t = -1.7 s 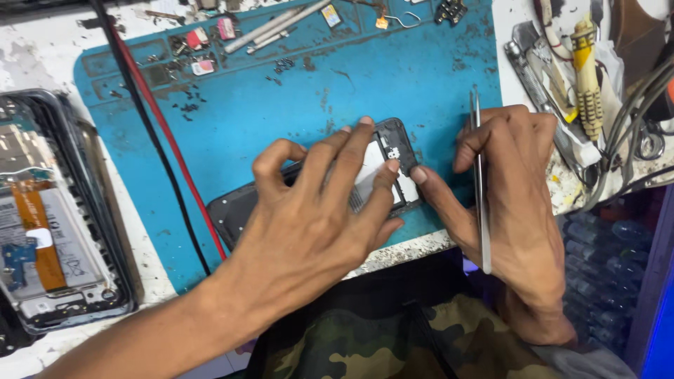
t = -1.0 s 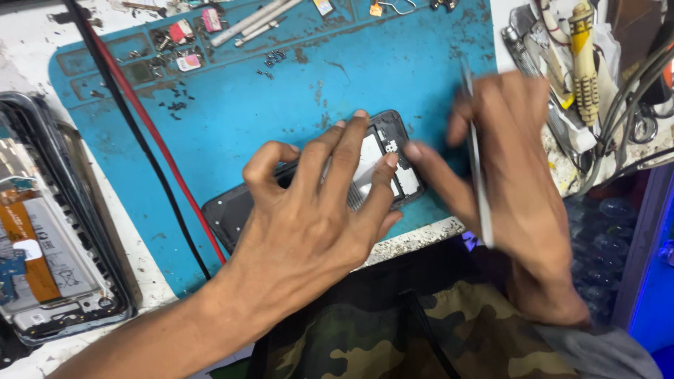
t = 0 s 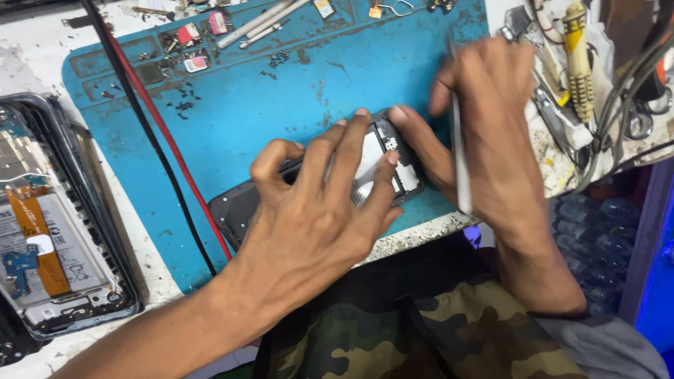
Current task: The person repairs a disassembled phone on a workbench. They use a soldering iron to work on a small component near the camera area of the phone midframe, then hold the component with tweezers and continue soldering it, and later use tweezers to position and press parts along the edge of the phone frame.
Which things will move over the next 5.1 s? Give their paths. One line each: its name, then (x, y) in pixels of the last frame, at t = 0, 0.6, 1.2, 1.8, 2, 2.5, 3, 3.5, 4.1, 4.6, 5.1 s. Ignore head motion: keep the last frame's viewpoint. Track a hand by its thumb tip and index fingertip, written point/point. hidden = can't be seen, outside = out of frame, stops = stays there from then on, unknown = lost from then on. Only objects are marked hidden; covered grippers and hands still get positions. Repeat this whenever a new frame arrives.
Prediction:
black phone with exposed battery and camera lenses: (314, 187) (316, 187) (317, 185) (319, 189) (317, 188) (316, 191) (317, 190) (316, 188) (317, 188) (317, 188) (331, 194)
metal tweezers: (458, 126) (479, 170) (513, 223) (497, 211) (493, 208) (476, 197) (481, 200) (473, 178) (484, 177) (479, 174) (520, 178)
left hand: (389, 211)/(380, 154) (386, 213)/(377, 156) (408, 215)/(396, 120) (418, 211)/(411, 114) (413, 211)/(400, 117) (407, 201)/(396, 133) (412, 201)/(393, 113) (408, 203)/(386, 126) (407, 201)/(388, 123) (418, 206)/(400, 121) (441, 147)/(435, 121)
right hand: (401, 124)/(445, 112) (411, 156)/(453, 141) (476, 202)/(492, 191) (461, 182)/(476, 175) (453, 178)/(468, 167) (445, 175)/(465, 175) (444, 175)/(464, 172) (441, 155)/(454, 150) (445, 154)/(460, 147) (442, 154)/(459, 148) (474, 160)/(478, 157)

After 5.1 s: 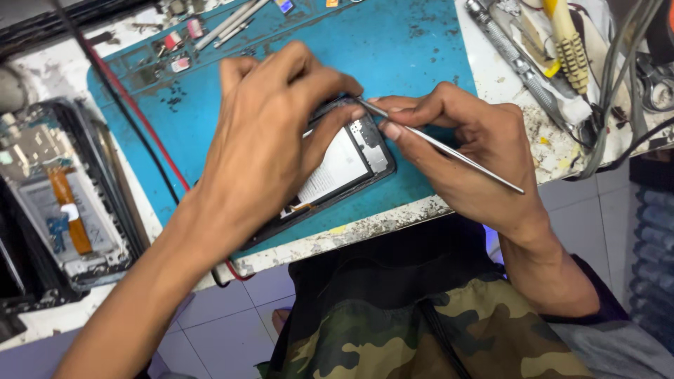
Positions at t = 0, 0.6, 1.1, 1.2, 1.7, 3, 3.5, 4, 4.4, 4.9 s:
black phone with exposed battery and camera lenses: (298, 176) (299, 177) (299, 172) (299, 172) (299, 172) (292, 170) (296, 172) (298, 176) (323, 194) (300, 174)
metal tweezers: (440, 145) (479, 179) (467, 177) (464, 166) (427, 143) (438, 160) (439, 181) (424, 122) (454, 250) (395, 268)
left hand: (357, 118)/(349, 93) (350, 102)/(364, 93) (349, 57)/(340, 57) (349, 64)/(325, 70) (400, 296)/(376, 234) (336, 204)/(288, 133) (341, 208)/(292, 134) (354, 220)/(308, 137) (356, 259)/(370, 170) (293, 249)/(326, 163)
right hand: (391, 129)/(397, 127) (421, 150)/(432, 150) (418, 148)/(431, 145) (418, 143)/(429, 135) (375, 134)/(397, 107) (361, 146)/(406, 114) (388, 154)/(421, 149) (373, 98)/(401, 82) (389, 267)/(443, 234) (343, 292)/(385, 245)

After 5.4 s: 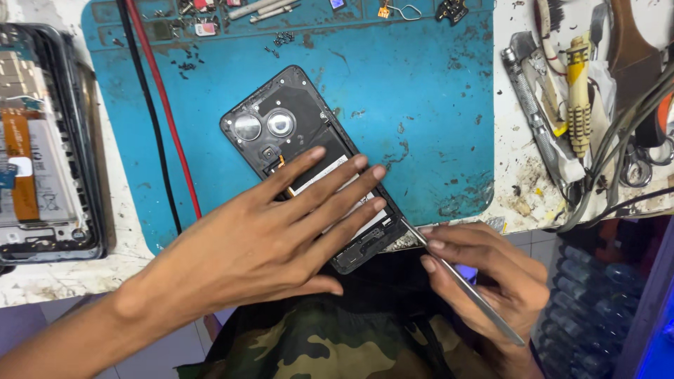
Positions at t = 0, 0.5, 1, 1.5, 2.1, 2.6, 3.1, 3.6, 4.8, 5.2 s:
black phone with exposed battery and camera lenses: (314, 168) (300, 156) (291, 148) (286, 145) (285, 148) (269, 151) (267, 151) (262, 158) (276, 154) (279, 155)
metal tweezers: (463, 282) (421, 241) (399, 211) (404, 228) (405, 230) (356, 177) (362, 189) (366, 204) (401, 238) (397, 228)
left hand: (340, 299)/(376, 197) (349, 301)/(341, 169) (344, 285)/(330, 161) (337, 282)/(325, 162) (338, 287)/(326, 165) (320, 288)/(309, 166) (317, 291)/(308, 169) (313, 296)/(304, 174) (324, 271)/(318, 167) (327, 272)/(322, 170)
right hand: (430, 258)/(443, 244) (400, 224)/(409, 212) (375, 193)/(386, 184) (373, 198)/(382, 189) (375, 200)/(388, 198) (328, 151)/(336, 140) (333, 157)/(339, 150) (337, 170)/(342, 164) (369, 200)/(372, 188) (366, 196)/(372, 186)

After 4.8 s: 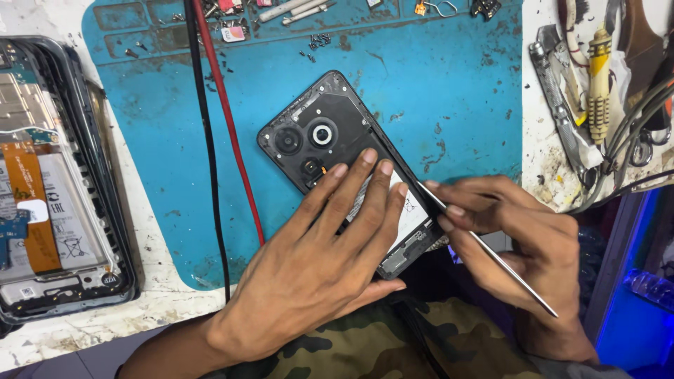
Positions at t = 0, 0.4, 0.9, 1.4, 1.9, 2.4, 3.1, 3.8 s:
black phone with exposed battery and camera lenses: (353, 175) (352, 175) (353, 177) (350, 180) (345, 181) (354, 181) (364, 196) (496, 249)
metal tweezers: (488, 249) (482, 240) (470, 222) (460, 213) (450, 211) (479, 234) (450, 191) (590, 311)
left hand: (401, 288)/(392, 183) (403, 289)/(395, 185) (405, 295)/(396, 190) (409, 301)/(389, 191) (402, 296)/(382, 192) (411, 297)/(395, 192) (425, 314)/(403, 207) (511, 315)/(545, 296)
right hand: (443, 211)/(448, 201) (439, 208)/(448, 199) (437, 202)/(448, 197) (420, 184)/(427, 175) (404, 174)/(414, 169) (439, 210)/(444, 195) (407, 171)/(411, 146) (541, 302)/(560, 299)

